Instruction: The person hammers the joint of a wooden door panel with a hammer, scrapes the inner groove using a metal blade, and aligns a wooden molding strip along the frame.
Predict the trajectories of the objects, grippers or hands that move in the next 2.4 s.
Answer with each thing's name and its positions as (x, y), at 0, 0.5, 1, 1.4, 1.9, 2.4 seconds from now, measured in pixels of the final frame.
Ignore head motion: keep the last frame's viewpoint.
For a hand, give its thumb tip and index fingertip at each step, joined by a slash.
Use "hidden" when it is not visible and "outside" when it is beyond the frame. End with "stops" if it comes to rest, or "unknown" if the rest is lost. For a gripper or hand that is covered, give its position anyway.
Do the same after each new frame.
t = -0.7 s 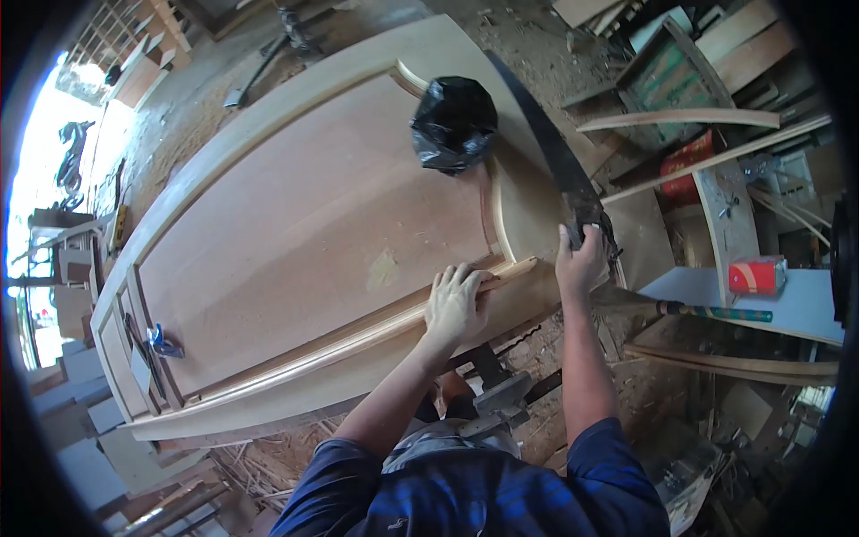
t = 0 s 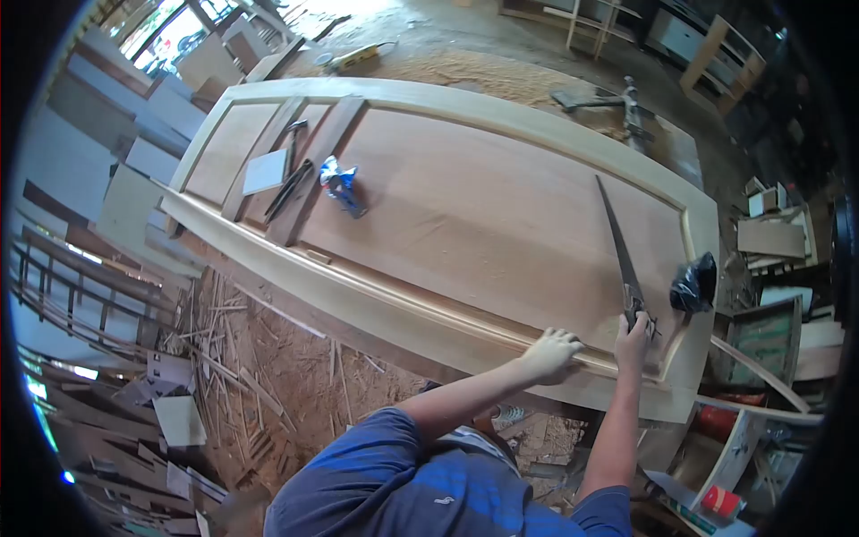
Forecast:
long wooden molding strip: (383, 294) (340, 284) (355, 282) (462, 320) (577, 371) (594, 375)
small wooden stick: (318, 256) hidden hidden hidden (611, 428) (639, 416)
left hand: (576, 371)/(580, 349) (342, 225)/(341, 220) (348, 221)/(347, 221) (531, 372)/(530, 365) (637, 411)/(643, 400) (656, 390)/(656, 383)
right hand: (623, 317)/(634, 316) (522, 360)/(541, 347) (519, 360)/(541, 345) (546, 371)/(548, 363) (644, 441)/(643, 437) (679, 430)/(678, 427)

